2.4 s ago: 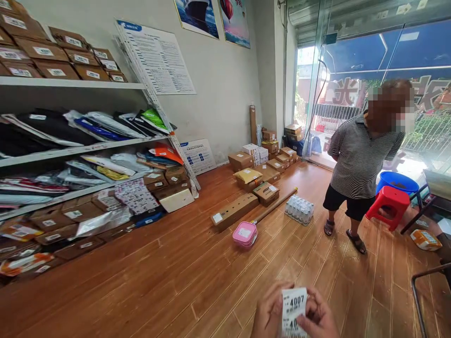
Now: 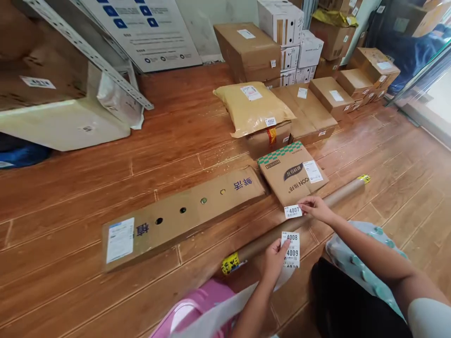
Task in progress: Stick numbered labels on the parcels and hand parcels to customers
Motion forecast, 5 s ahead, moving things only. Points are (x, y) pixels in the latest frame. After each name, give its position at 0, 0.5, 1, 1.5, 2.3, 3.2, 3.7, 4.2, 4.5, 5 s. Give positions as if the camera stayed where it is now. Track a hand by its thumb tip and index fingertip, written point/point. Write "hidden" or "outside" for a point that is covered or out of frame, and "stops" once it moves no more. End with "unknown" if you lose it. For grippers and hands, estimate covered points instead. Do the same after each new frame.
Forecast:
strip of numbered labels: (290, 253) (279, 259) (265, 274) (250, 296) (247, 286) hidden hidden (246, 319) (228, 313) (224, 318)
white label 4007: (293, 211) (302, 201) (301, 209) stops
white label 4008: (290, 238) (279, 247) (263, 261) (245, 286) (241, 275) (258, 204) (247, 183) (243, 186) (247, 187) (247, 187)
white label 4009: (291, 254) (280, 261) (266, 278) (251, 301) (248, 287) hidden hidden (253, 318) (235, 303) (230, 305)
left hand: (290, 238)/(289, 246) (281, 250)/(281, 251) (263, 265)/(267, 266) (246, 288)/(253, 285) (238, 281)/(249, 272) unknown
right hand: (297, 205)/(295, 206) (300, 203)/(306, 204) (292, 215)/(293, 216) (247, 283)/(253, 274) (245, 272)/(247, 263) (259, 203)/(262, 202) (246, 183)/(252, 183) (244, 198)/(241, 199) (232, 293)/(226, 287) (222, 311)/(225, 294)

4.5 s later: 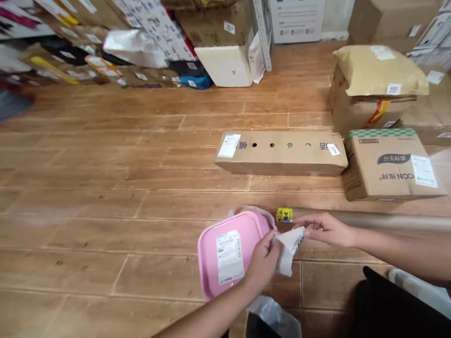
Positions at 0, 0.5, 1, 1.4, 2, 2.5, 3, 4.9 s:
strip of numbered labels: (289, 247) (284, 249) (284, 251) (297, 282) (315, 317) (317, 317) (312, 313) hidden
white label 4009: (297, 243) (292, 242) (287, 244) (296, 264) (298, 215) (296, 204) (296, 208) (326, 227)
long cardboard tube with yellow ends: (377, 222) (377, 222) (377, 222) (377, 222) (377, 222) (366, 217) (365, 213) (372, 225)
left hand: (283, 241)/(279, 249) (278, 236)/(279, 236) (284, 234)/(283, 241) (300, 256)/(293, 267) (317, 329)/(309, 325) (317, 327)/(306, 325) (314, 322)/(299, 318) unknown
right hand: (301, 231)/(290, 224) (288, 240)/(286, 230) (287, 241)/(290, 237) (296, 263)/(302, 259) (297, 210)/(299, 211) (292, 209)/(293, 208) (301, 223)/(294, 204) (323, 220)/(320, 220)

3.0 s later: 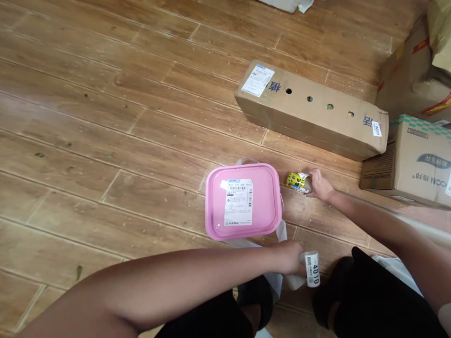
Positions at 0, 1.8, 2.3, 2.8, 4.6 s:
strip of numbered labels: (310, 270) hidden hidden (292, 221) (291, 227)
white label 4009: (306, 178) (356, 203) (348, 209) (343, 206) (323, 197)
long cardboard tube with yellow ends: (381, 204) (399, 216) (400, 217) (404, 215) (384, 209)
right hand: (306, 193)/(306, 174) (358, 195)/(349, 195) (349, 200)/(339, 203) (346, 197)/(335, 200) (323, 202)/(318, 186)

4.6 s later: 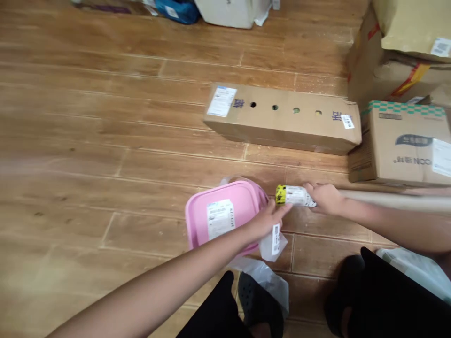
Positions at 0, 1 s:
strip of numbered labels: (274, 241) (266, 229)
left hand: (296, 204)/(290, 206) (266, 230)/(268, 217)
right hand: (312, 205)/(304, 189) (270, 234)/(269, 211)

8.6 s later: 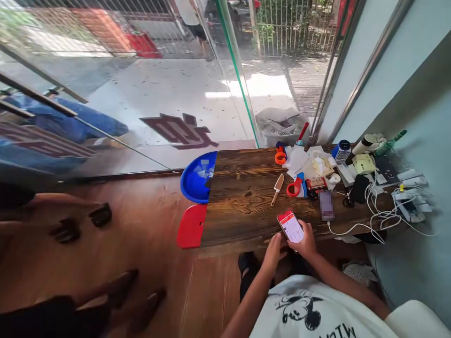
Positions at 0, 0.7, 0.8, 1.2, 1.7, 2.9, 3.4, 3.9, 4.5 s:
smartphone: (291, 228) (239, 302) (229, 317) outside outside outside outside outside hidden
right hand: (289, 240)/(296, 222) (215, 283)/(226, 262) (208, 293)/(216, 274) outside/(187, 332) outside/(184, 327) outside outside outside unknown

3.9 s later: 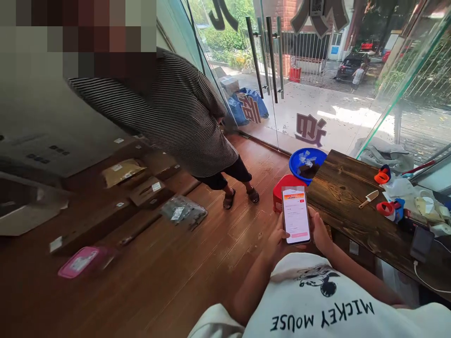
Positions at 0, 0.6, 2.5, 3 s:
smartphone: (296, 215) (220, 239) hidden hidden
left hand: (289, 238)/(290, 205) (218, 264)/(214, 230) unknown
right hand: (313, 213)/(298, 207) (218, 234)/(219, 229) unknown

